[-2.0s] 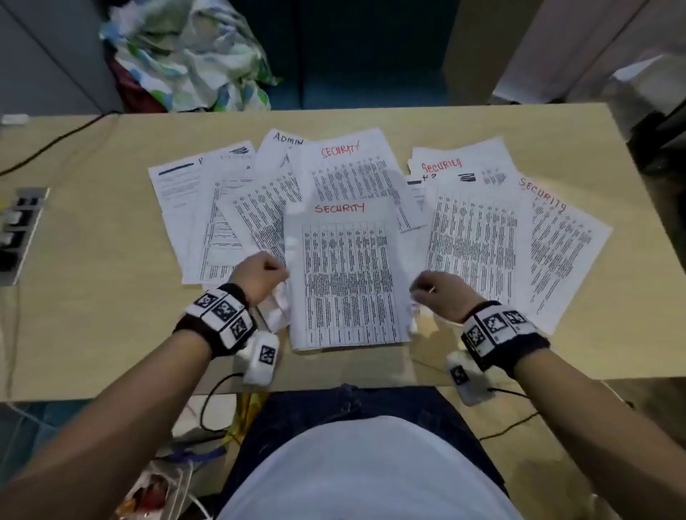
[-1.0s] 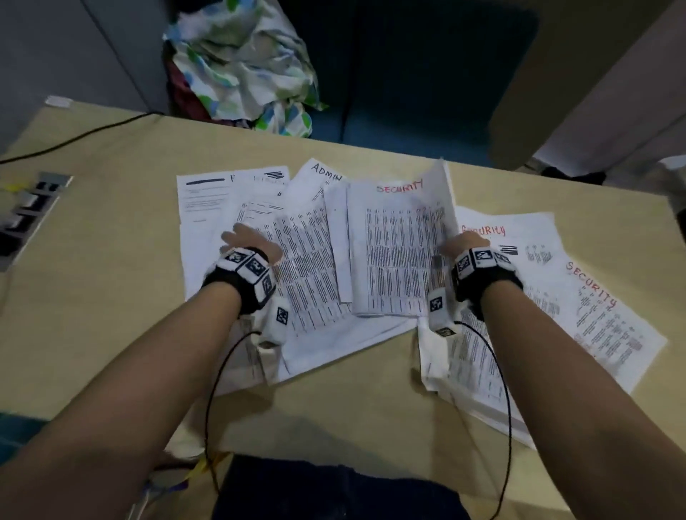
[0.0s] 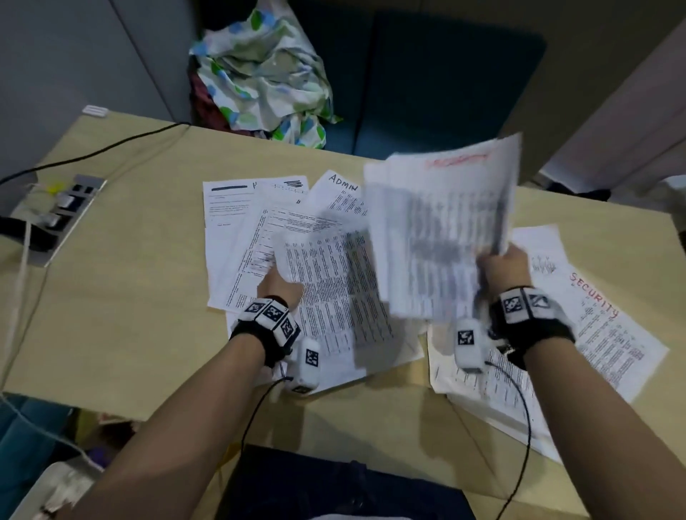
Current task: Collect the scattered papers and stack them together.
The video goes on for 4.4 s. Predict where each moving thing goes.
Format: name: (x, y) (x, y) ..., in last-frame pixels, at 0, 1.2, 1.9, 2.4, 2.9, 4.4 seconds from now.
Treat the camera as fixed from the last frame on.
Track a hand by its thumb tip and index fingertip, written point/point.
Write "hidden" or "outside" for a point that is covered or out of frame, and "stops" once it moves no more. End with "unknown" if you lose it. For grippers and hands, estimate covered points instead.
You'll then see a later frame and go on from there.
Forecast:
table sheet with red SECURITY heading: (445, 234) (455, 272) (450, 275) (436, 285) (441, 285) (346, 309)
printed table sheet: (334, 289) (340, 263) hidden hidden hidden hidden
sheet with black ADMIN heading: (339, 202) (353, 203) (325, 186) (325, 186) (325, 186) hidden
left hand: (299, 282)/(290, 280) (319, 255)/(339, 210) (309, 300)/(301, 297) (313, 268)/(295, 250) (301, 249)/(302, 221) (296, 296)/(287, 287)
right hand: (483, 257)/(481, 251) (479, 300)/(485, 304) (476, 309)/(480, 310) (469, 308)/(473, 313) (471, 311)/(477, 315) (393, 304)/(420, 283)

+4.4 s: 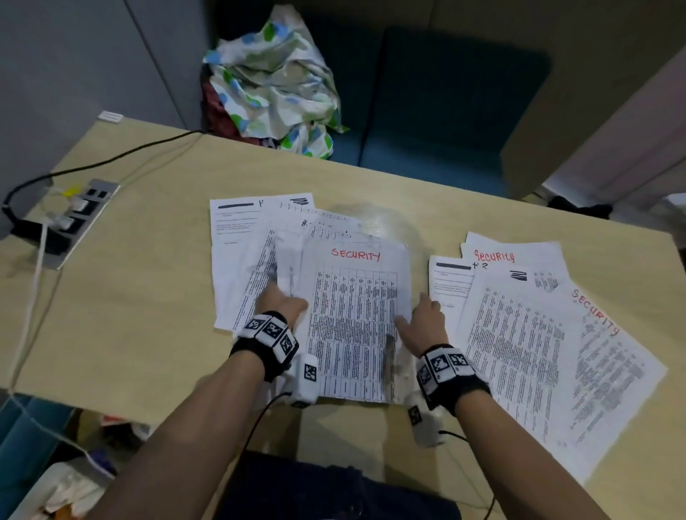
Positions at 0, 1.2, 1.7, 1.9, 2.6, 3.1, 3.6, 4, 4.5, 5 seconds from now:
table sheet with red SECURITY heading: (352, 319) (347, 317) (352, 322) (355, 324) (334, 324) (331, 325) hidden hidden hidden hidden
table sheet with black HR heading: (517, 354) (517, 354) (517, 354) (523, 361) (469, 387) (425, 356) (367, 347) (369, 340) (373, 349) (379, 357)
letter with black header bar: (448, 292) (448, 292) (448, 292) (448, 295) (380, 295) (370, 285) hidden hidden hidden hidden
SECURITY sheet with Admin note: (606, 375) (606, 375) (606, 375) (606, 375) (535, 371) (527, 353) (510, 360) (495, 360) (479, 367) (457, 369)
sheets topped by red Security page: (517, 259) (517, 259) (517, 259) (517, 259) (457, 267) (453, 271) stops
left hand: (303, 305)/(294, 296) (328, 267)/(287, 251) (316, 311)/(291, 297) (310, 315)/(302, 305) (316, 312)/(319, 299) (311, 317)/(314, 300) (340, 316)/(324, 297) (326, 320)/(318, 302) (326, 321)/(314, 299) (320, 323)/(317, 307)
right hand: (397, 316)/(424, 296) (364, 328)/(391, 297) (414, 342)/(472, 326) (432, 351)/(475, 331) (350, 327)/(373, 351) (426, 351)/(489, 342) (401, 327)/(415, 321) (486, 353)/(563, 388) (533, 354)/(523, 373) (476, 373)/(484, 384)

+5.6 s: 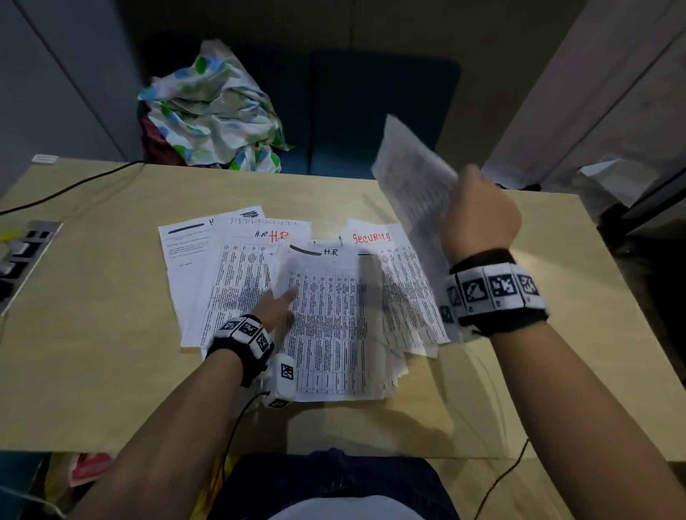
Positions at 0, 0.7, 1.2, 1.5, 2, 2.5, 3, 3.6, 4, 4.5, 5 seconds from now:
table sheet with red HR heading: (242, 281) (242, 281) (242, 281) (242, 281) (242, 281) (242, 281) (242, 281) (265, 290) (270, 298) (262, 314) (292, 315)
HR letter with black header bar: (189, 270) (189, 270) (189, 270) (189, 270) (189, 270) (189, 270) (189, 270) (189, 270) (189, 270) (197, 268) (262, 254)
SECURITY sheet with Admin note: (423, 214) (338, 319) (341, 315) (342, 316) (347, 320) hidden hidden hidden hidden hidden hidden
sheets topped by red Security page: (399, 284) (399, 284) (402, 256) (405, 256) (414, 150) (334, 308) (336, 288) (355, 277) (350, 276) (341, 286) (355, 296)
left hand: (297, 286)/(284, 295) (298, 325)/(281, 310) (291, 329)/(286, 314) (290, 329)/(288, 316) (278, 261)/(288, 285) (302, 288)/(286, 295) (316, 300)/(313, 286) (236, 304)/(182, 296) (228, 314)/(214, 311) (220, 331)/(204, 337) (254, 328)/(260, 328)
right hand: (466, 201)/(466, 180) (391, 284)/(404, 285) (400, 297)/(431, 293) (427, 281)/(428, 284) (472, 170)/(467, 169) (386, 305)/(415, 286) (389, 296)/(399, 283) (418, 287)/(417, 282) (417, 293)/(417, 288) (406, 294)/(406, 287) (418, 296)/(419, 291)

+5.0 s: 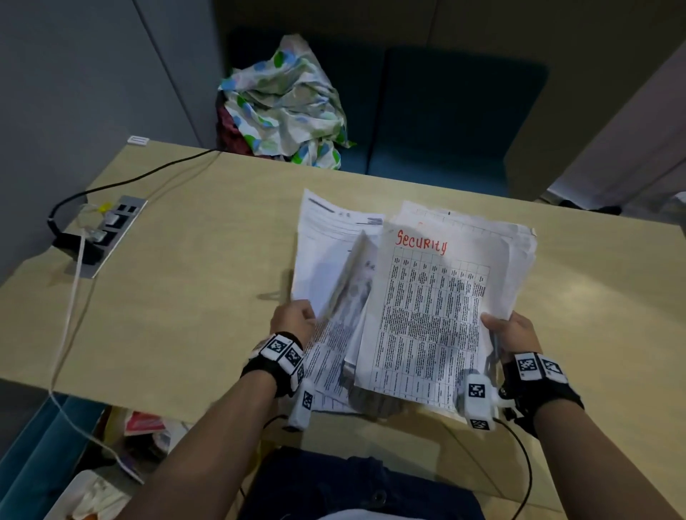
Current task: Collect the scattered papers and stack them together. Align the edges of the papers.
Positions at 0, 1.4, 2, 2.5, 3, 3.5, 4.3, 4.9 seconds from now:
table sheet with red HR heading: (345, 316) (365, 285) (352, 292) hidden hidden hidden hidden hidden
HR letter with black header bar: (324, 252) (346, 237) (358, 234) hidden hidden hidden hidden hidden
sheets topped by red Security page: (434, 316) (446, 314) (417, 319) (398, 328) (398, 321) (383, 350) (438, 236) (424, 238)
left hand: (307, 323)/(313, 325) (329, 279)/(331, 274) (339, 278)/(332, 268) (366, 304)/(363, 282) (370, 301)/(367, 272) (349, 324)/(323, 295) (369, 248)/(366, 230) (379, 229)/(377, 212)
right hand: (481, 318)/(482, 312) (499, 321)/(500, 315) (472, 322)/(470, 316) (446, 330)/(452, 325) (434, 331)/(441, 338) (426, 352)/(447, 354) (483, 259)/(488, 240) (471, 258)/(473, 226)

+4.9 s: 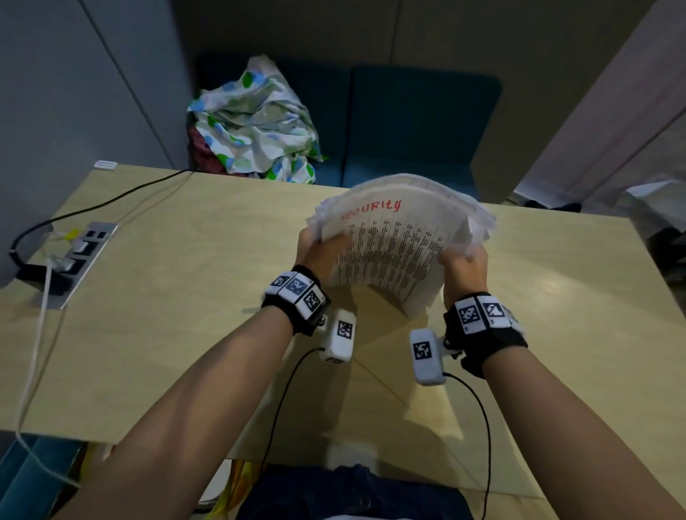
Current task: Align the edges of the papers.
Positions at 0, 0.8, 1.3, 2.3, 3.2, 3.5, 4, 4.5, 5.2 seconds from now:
sheets topped by red Security page: (394, 244) (371, 249) (379, 243) (393, 242) (376, 244) (380, 243) (367, 222) (364, 248) (365, 249)
left hand: (352, 239)/(348, 223) (355, 241)/(348, 217) (341, 227)/(339, 209) (341, 261)/(349, 236) (325, 253)/(334, 242) (340, 258)/(334, 257) (309, 222)/(303, 208) (305, 215)/(302, 210) (294, 217)/(292, 214)
right hand: (439, 261)/(440, 231) (392, 229)/(371, 167) (463, 218)/(477, 181) (433, 271)/(438, 259) (386, 215)/(378, 161) (404, 188)/(396, 195) (429, 241)/(430, 239) (438, 243)/(463, 205) (439, 254)/(450, 215)

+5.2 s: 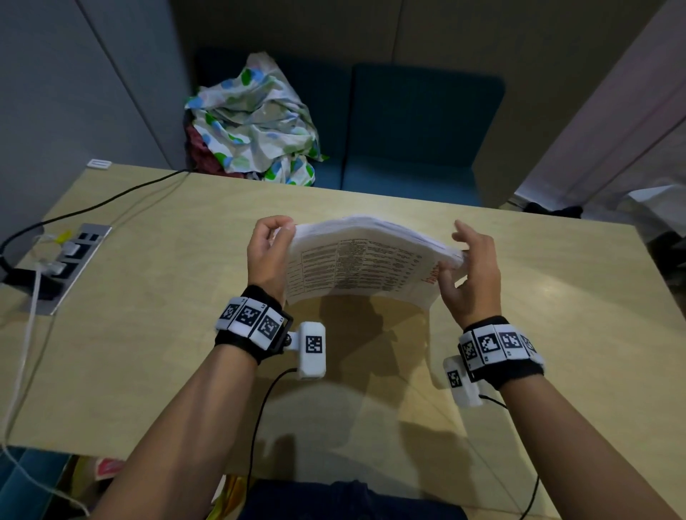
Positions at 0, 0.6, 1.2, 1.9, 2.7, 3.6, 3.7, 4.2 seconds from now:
sheets topped by red Security page: (367, 259) (392, 266) (413, 229) (389, 245) (381, 242) (393, 245) (391, 244) (387, 235)
left hand: (293, 225)/(291, 223) (383, 253)/(392, 217) (382, 227)/(373, 214) (363, 202)/(344, 176) (344, 191)/(356, 183) (336, 214)/(333, 182) (335, 223)/(331, 192) (328, 255)/(326, 241)
right hand: (443, 265)/(456, 225) (444, 263)/(460, 244) (444, 253)/(452, 237) (461, 226)/(490, 170) (427, 235)/(430, 178) (443, 255)/(471, 205) (445, 255)/(452, 215) (434, 264)/(432, 248)

